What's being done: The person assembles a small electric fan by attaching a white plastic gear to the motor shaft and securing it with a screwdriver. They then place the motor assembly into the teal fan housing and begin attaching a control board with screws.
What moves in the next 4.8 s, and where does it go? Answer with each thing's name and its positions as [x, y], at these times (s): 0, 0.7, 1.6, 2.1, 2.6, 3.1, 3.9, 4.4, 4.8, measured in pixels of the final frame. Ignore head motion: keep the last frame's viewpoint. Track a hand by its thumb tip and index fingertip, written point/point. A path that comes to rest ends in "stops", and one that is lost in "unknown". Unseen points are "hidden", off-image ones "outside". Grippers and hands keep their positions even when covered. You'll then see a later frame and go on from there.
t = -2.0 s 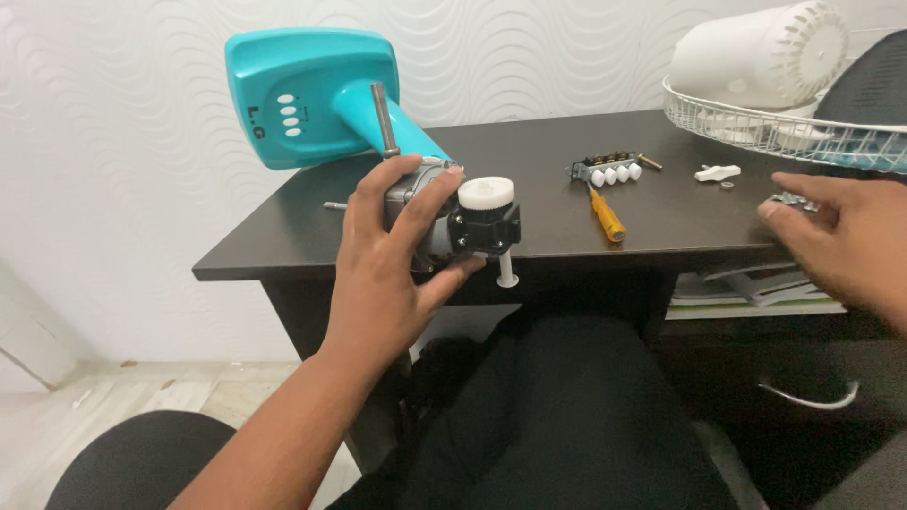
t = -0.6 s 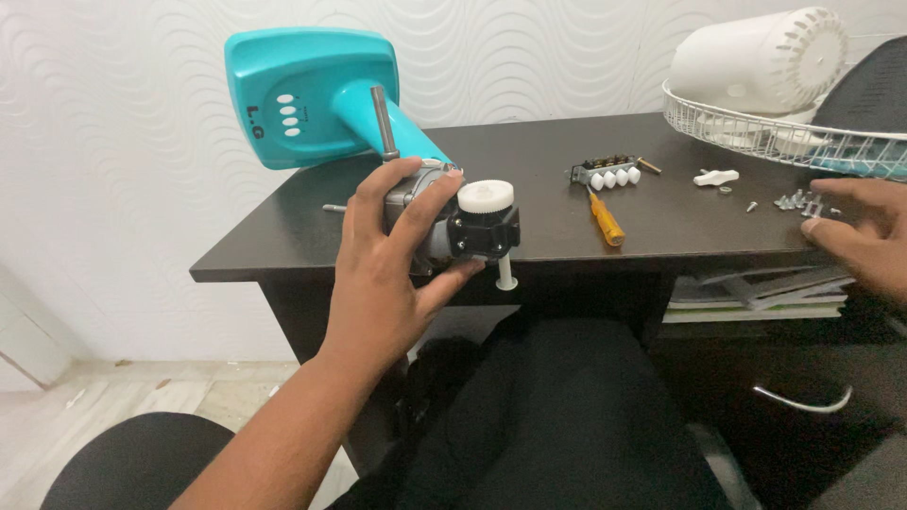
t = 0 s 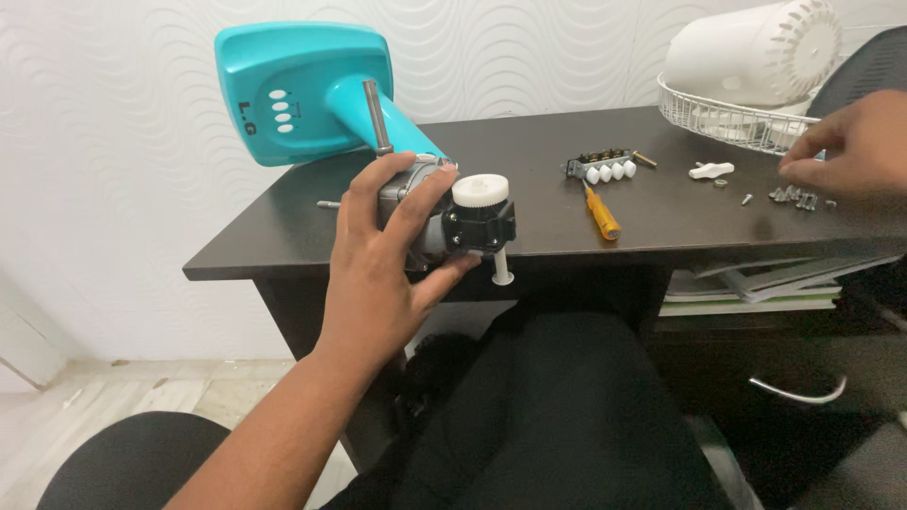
small metal screw: hidden hidden [720, 111] [476, 109] [499, 142] [494, 188] [478, 192] [482, 198] [486, 203]
right hand: [790, 182]/[797, 176] [781, 189]/[778, 187] [727, 100]/[745, 109] [495, 116]/[495, 105] [516, 139]/[512, 132] [502, 192]/[500, 188] [481, 200]/[495, 196] [465, 201]/[490, 206] [511, 155]/[511, 153]

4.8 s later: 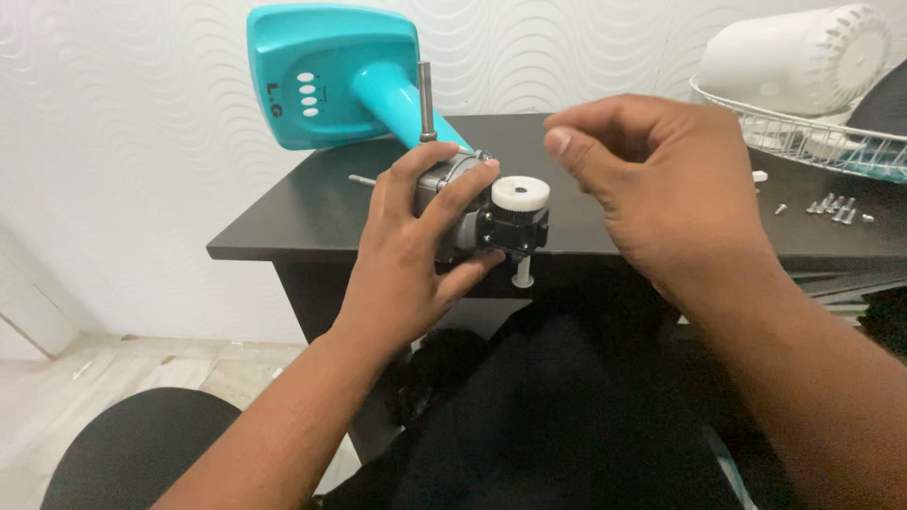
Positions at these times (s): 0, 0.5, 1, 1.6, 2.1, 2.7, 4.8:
fan motor assembly with white gear: [475, 213] [474, 208] [474, 209] [473, 207] [475, 208] [475, 209] [454, 202]
small metal screw: [520, 188] [518, 182] [518, 182] [519, 182] [521, 183] [519, 183] [504, 205]
left hand: [496, 262]/[495, 169] [496, 263]/[494, 170] [497, 261]/[493, 170] [497, 259]/[493, 167] [499, 260]/[496, 169] [497, 260]/[496, 169] [404, 373]/[394, 370]
right hand: [553, 138]/[550, 137] [520, 170]/[512, 162] [543, 181]/[550, 177] [547, 182]/[554, 186] [521, 174]/[543, 176] [519, 178]/[531, 183] [482, 241]/[501, 178]

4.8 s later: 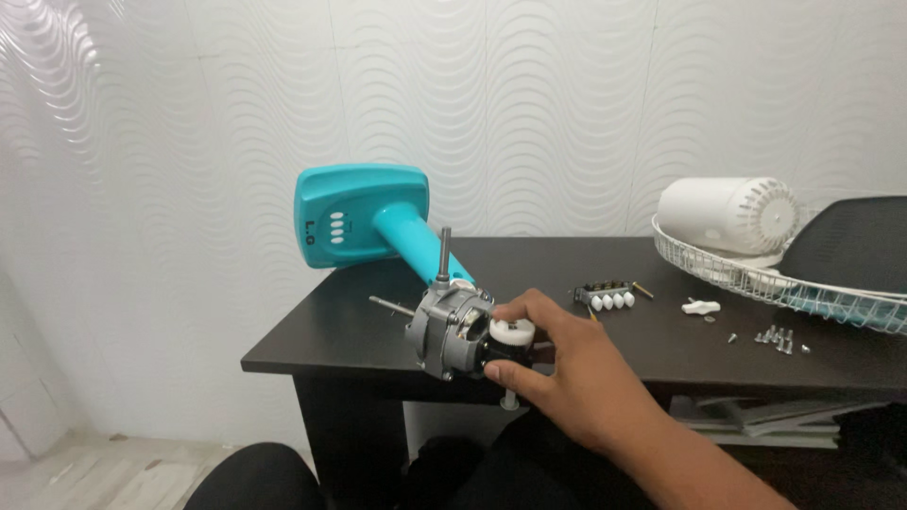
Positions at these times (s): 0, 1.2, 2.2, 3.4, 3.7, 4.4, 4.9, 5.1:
fan motor assembly with white gear: [462, 333] [457, 342] [463, 346] [465, 344] [467, 344] [471, 349] stops
yellow-handled screwdriver: hidden hidden hidden [550, 300] [545, 299] [530, 311] [528, 317] [530, 309]
small metal screw: [512, 326] [512, 326] [500, 364] [502, 359] [503, 358] [505, 369] stops
left hand: [407, 482]/[396, 477] [454, 278]/[474, 281] [468, 282]/[481, 284] [462, 279]/[477, 282] [464, 278]/[479, 282] [473, 283]/[486, 286] stops
right hand: [484, 368]/[499, 314] [484, 362]/[484, 336] [506, 370]/[499, 355] [566, 310]/[559, 237] [562, 314]/[545, 247] [528, 316]/[506, 254] [522, 334]/[517, 293] [523, 328]/[548, 301]

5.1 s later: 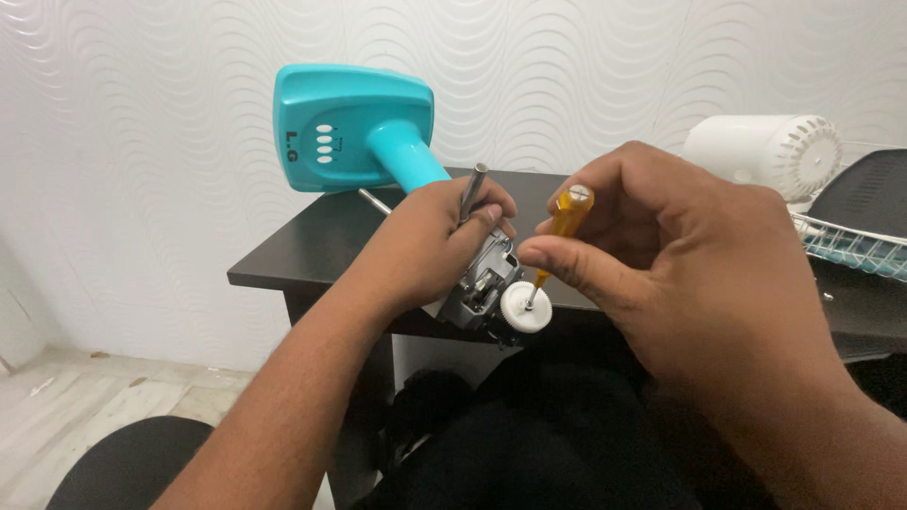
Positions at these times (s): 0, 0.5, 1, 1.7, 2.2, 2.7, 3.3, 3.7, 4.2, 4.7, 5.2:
fan motor assembly with white gear: [485, 285] [487, 287] [491, 298] [500, 300] [492, 289] [490, 290] [488, 291] [489, 290] [490, 293] [469, 281] [487, 303]
yellow-handled screwdriver: [561, 231] [585, 266] [560, 312] [603, 322] [600, 314] [610, 317] [561, 313] [600, 298] [608, 306] [594, 301] [589, 326]
small metal screw: [527, 306] [530, 305] [528, 328] [533, 332] [526, 320] [525, 321] [524, 324] [525, 322] [524, 326] [508, 312] [520, 335]
left hand: [497, 209]/[507, 214] [497, 212]/[510, 217] [506, 227]/[516, 225] [512, 235]/[524, 234] [502, 222]/[513, 224] [502, 223]/[511, 228] [504, 226]/[512, 229] [506, 224]/[513, 228] [512, 216]/[509, 231] [495, 177]/[505, 235] [523, 207]/[510, 254]
right hand: [549, 254]/[579, 227] [586, 289]/[585, 253] [591, 324]/[611, 296] [568, 344]/[592, 314] [584, 336]/[605, 296] [587, 334]/[606, 309] [586, 318]/[620, 317] [583, 307]/[615, 317] [580, 318]/[623, 329] [601, 331]/[618, 316] [574, 348]/[583, 322]

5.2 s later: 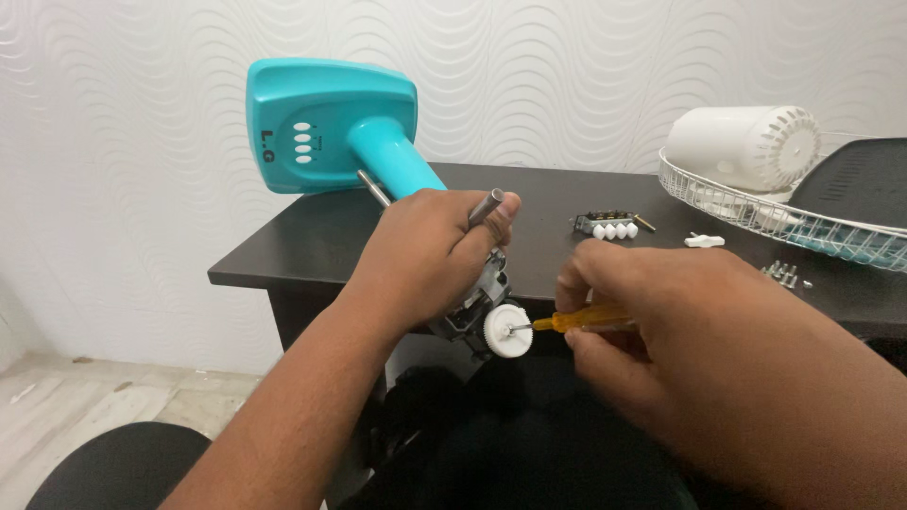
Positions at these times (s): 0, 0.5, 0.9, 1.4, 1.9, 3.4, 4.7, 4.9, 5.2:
fan motor assembly with white gear: [476, 299] [479, 300] [481, 302] [480, 304] [480, 303] [459, 276] [464, 271] stops
yellow-handled screwdriver: [578, 320] [580, 322] [592, 315] [548, 329] [584, 313] [639, 241] [597, 261] stops
small metal screw: [509, 330] [509, 333] [511, 333] [509, 335] [510, 336] [495, 299] [505, 278] stops
left hand: [510, 201]/[499, 249] [513, 203]/[498, 254] [514, 205]/[500, 253] [514, 204]/[501, 250] [512, 206]/[498, 254] [460, 158]/[476, 226] [443, 155]/[460, 218] stops
right hand: [563, 342]/[572, 316] [543, 336]/[565, 307] [571, 325]/[605, 312] [570, 333]/[629, 352] [567, 334]/[593, 335] [660, 243]/[667, 243] [738, 368]/[780, 314] [730, 375]/[781, 310] [730, 378]/[778, 309]

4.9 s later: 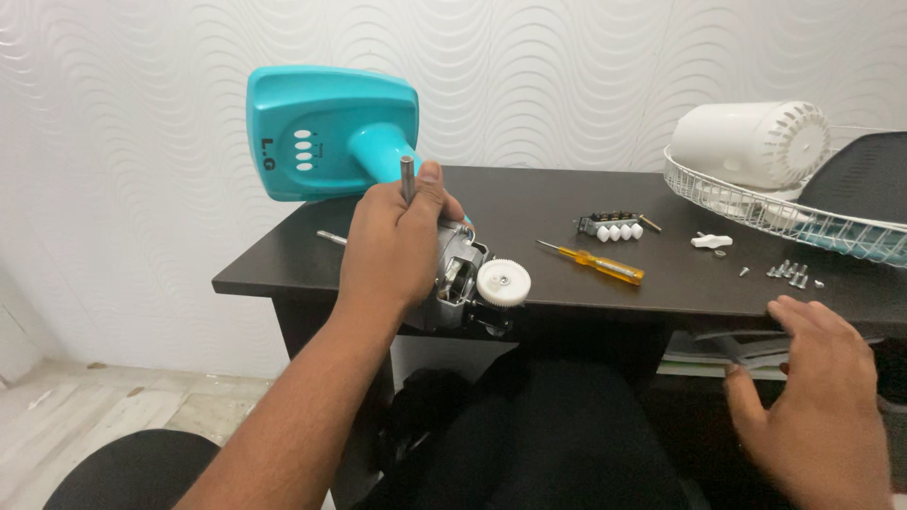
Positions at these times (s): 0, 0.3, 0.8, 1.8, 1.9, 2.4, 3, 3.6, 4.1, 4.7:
fan motor assembly with white gear: [459, 276] [456, 276] [459, 277] [443, 278] [447, 272] [451, 277] [439, 269] [453, 270] [461, 275] [451, 272]
small metal screw: [503, 280] [500, 279] [500, 278] [481, 277] [487, 269] [497, 264] [481, 250] [495, 249] [505, 262] [497, 262]
left hand: [431, 160]/[454, 223] [427, 161]/[451, 224] [427, 161]/[451, 224] [416, 165]/[440, 223] [419, 160]/[443, 219] [432, 159]/[449, 221] [405, 159]/[435, 213] [421, 159]/[444, 214] [433, 158]/[450, 219] [432, 160]/[446, 217]
right hand: [738, 375]/[788, 307] [737, 378]/[785, 307] [736, 380]/[788, 308] [782, 355]/[803, 316] [825, 317]/[837, 301] [817, 289]/[810, 283] [814, 289]/[809, 287] [819, 278]/[805, 287] [816, 278]/[808, 285] [830, 283]/[823, 286]

